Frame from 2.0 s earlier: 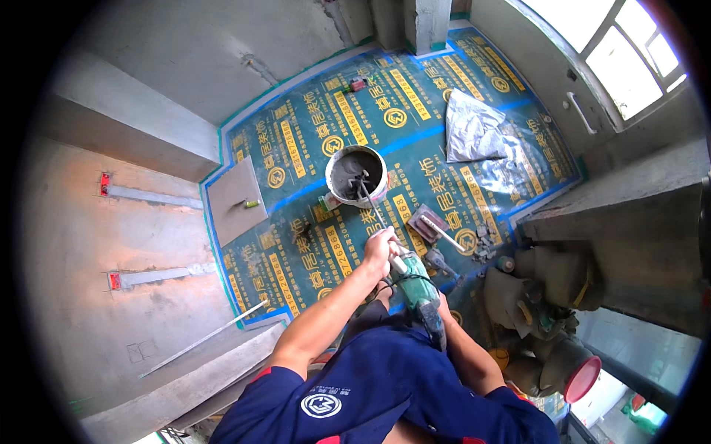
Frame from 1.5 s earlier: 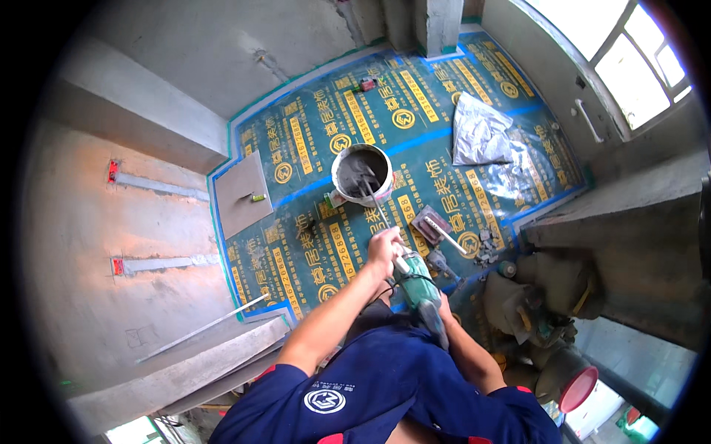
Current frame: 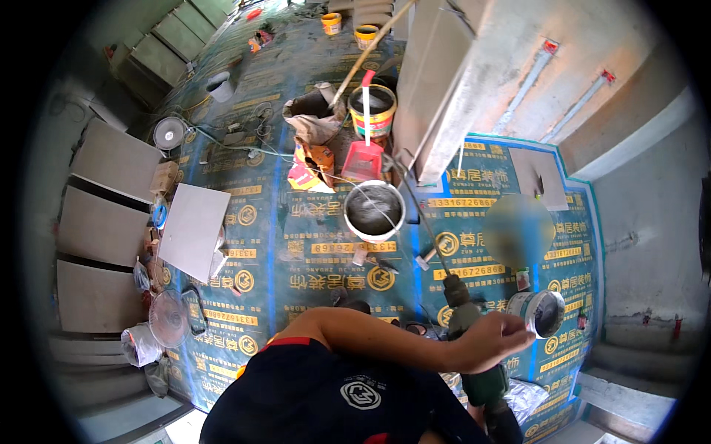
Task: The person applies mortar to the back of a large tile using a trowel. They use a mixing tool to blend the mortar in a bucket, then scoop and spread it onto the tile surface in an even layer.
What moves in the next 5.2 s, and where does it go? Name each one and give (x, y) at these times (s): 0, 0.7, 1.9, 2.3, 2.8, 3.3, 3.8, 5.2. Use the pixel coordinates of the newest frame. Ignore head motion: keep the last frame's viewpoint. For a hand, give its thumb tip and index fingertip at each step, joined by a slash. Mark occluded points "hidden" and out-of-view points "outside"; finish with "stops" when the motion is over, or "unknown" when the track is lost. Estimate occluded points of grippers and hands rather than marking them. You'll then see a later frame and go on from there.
green electric mortar mixer: (480, 372) (319, 201) (314, 87) (348, 123) (342, 103) (341, 114) (338, 118) (377, 59)
clear plastic water scoop: hidden (376, 97) (376, 97) (376, 97) (367, 107) (380, 91) (387, 74) hidden
left hand: (534, 336)/(510, 352) (324, 130)/(308, 146) (350, 69)/(344, 71) (362, 88)/(361, 92) (372, 106)/(365, 105) (380, 90)/(378, 92) (386, 74)/(383, 76) (244, 152)/(244, 156)
right hand: (456, 329)/(455, 326) (369, 254)/(370, 254) (318, 158)/(320, 162) (332, 155)/(337, 157) (320, 131)/(322, 132) (319, 136)/(322, 140) (325, 141)/(331, 145) (370, 87)/(367, 97)

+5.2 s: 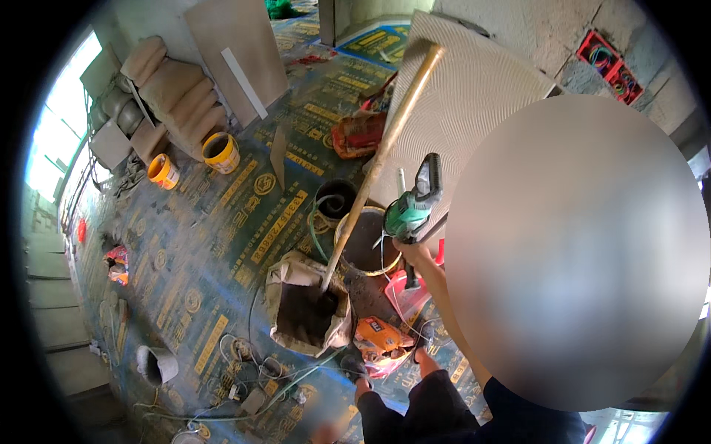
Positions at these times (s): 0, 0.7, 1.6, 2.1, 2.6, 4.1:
green electric mortar mixer: (409, 211) (422, 183) stops
left hand: (332, 420)/(330, 419) (333, 401)/(335, 401) (362, 368)/(357, 386) (572, 336)/(579, 350) (578, 298)/(572, 312) (605, 236)/(606, 240)
right hand: (393, 240)/(402, 254) (445, 203)/(460, 195) outside (520, 431)/(515, 432) (572, 395)/(569, 396) (542, 242)/(541, 235)

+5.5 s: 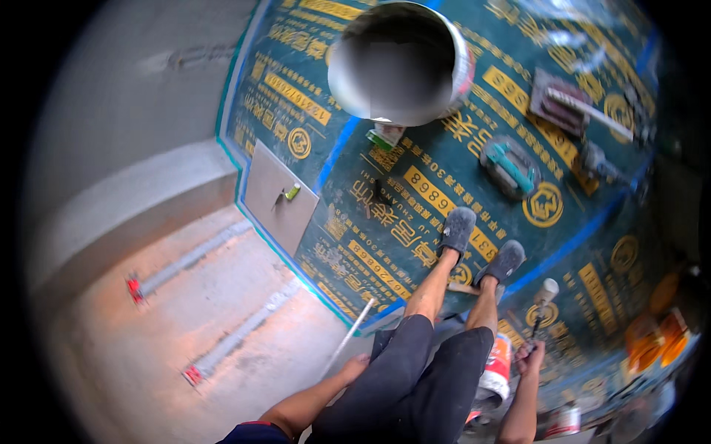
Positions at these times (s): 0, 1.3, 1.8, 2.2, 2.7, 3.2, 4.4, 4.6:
white rubber mallet: (545, 297) (323, 236) (334, 180) (344, 145) (348, 148) (321, 163) stops
trowel with lime-green handle: (287, 196) (287, 196) (287, 196) (287, 196) (287, 196) (287, 194) (221, 230) (216, 230)
left hand: (370, 362)/(368, 362) (266, 246)/(271, 238) (290, 184)/(287, 184) (325, 146)/(332, 148) (344, 143)/(349, 146) (330, 192)/(335, 197) (341, 209)/(351, 222) (346, 209)/(355, 223)
right hand: (536, 339)/(531, 344) (249, 261)/(256, 246) (218, 170)/(224, 157) (235, 151)/(238, 146) (288, 180)/(291, 171) (302, 187)/(305, 179) (213, 227)/(210, 225) (208, 226)/(204, 225)

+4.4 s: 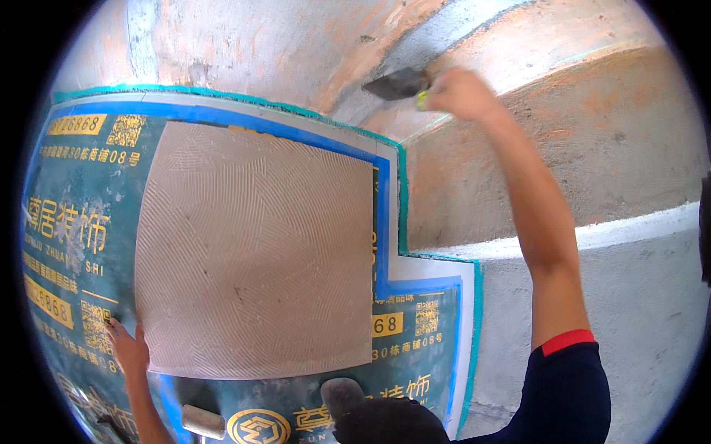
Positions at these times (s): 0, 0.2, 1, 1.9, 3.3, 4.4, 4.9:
trowel with lime-green handle: (404, 88) (423, 86) (371, 266) (209, 155) hidden hidden hidden
left hand: (134, 327)/(108, 318) (129, 335)/(103, 326) (131, 329)/(103, 321) (140, 330)/(105, 318) outside outside outside
right hand: (434, 99)/(448, 99) (458, 104)/(470, 102) (396, 303)/(388, 303) (209, 204)/(221, 188) unknown

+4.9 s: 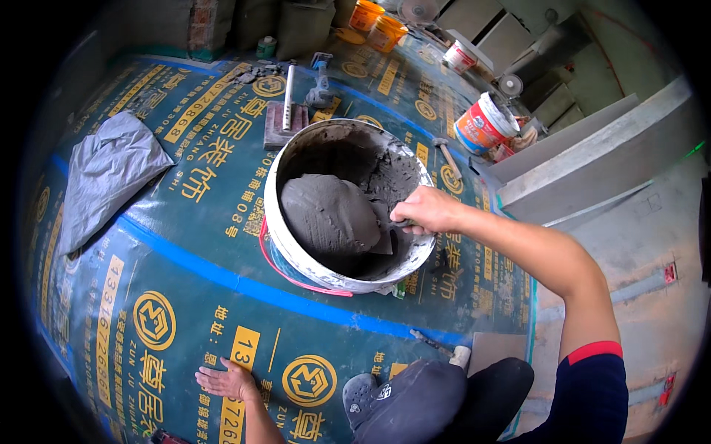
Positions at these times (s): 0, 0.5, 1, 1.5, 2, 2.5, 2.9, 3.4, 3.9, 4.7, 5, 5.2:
trowel with lime-green handle: (375, 228) (395, 207) (507, 285) (501, 394) (550, 319) (375, 144) (363, 200) (380, 216) (487, 245) (523, 412) (552, 295) (543, 225)
left hand: (219, 359)/(198, 368) (219, 359)/(198, 369) (202, 352)/(185, 362) (232, 330)/(210, 330) (218, 353)/(198, 355) (229, 369)/(209, 373) (236, 367)/(214, 371) unknown
right hand: (395, 215)/(405, 227) (426, 199)/(424, 215) (541, 285)/(530, 292) (509, 405)/(516, 407) (550, 345)/(547, 344) (402, 166)/(411, 160) (367, 207)/(385, 218) (395, 204)/(404, 220) (528, 260)/(522, 270) (518, 413)/(517, 419) (557, 324)/(551, 327) (564, 271)/(557, 274)

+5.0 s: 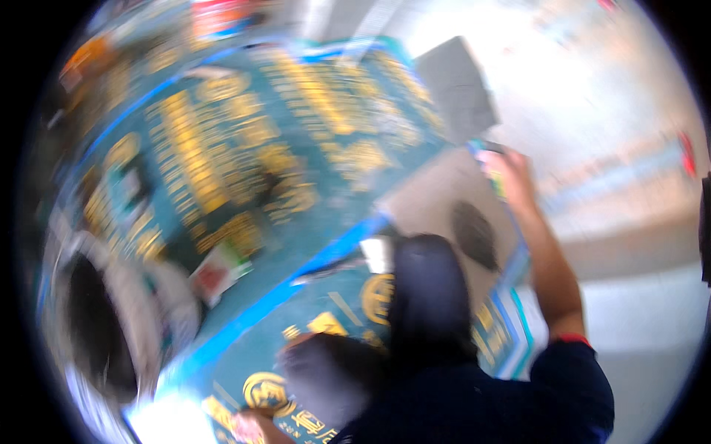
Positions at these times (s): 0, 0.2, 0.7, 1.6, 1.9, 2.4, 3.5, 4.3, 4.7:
trowel with lime-green handle: (464, 102) (303, 41) (133, 265) (241, 195) (502, 220) (504, 264) (462, 265) stops
large tile with ridged back: (455, 220) (455, 220) (455, 220) (455, 220) (455, 220) (455, 220) (482, 241) stops
left hand: (225, 407)/(220, 421) (230, 404)/(227, 419) (238, 404)/(235, 421) (231, 403)/(228, 418) (217, 396)/(207, 406) (323, 288)/(326, 268) (392, 230)/(377, 200) (380, 212)/(368, 195) (379, 206)/(375, 201)
right hand: (488, 154)/(483, 160) (346, 108)/(353, 117) (112, 296)/(116, 264) (230, 212)/(262, 222) (527, 247)/(524, 243) (511, 288)/(511, 295) (453, 326)/(460, 341) (470, 325)/(461, 343) (481, 332)/(463, 337)

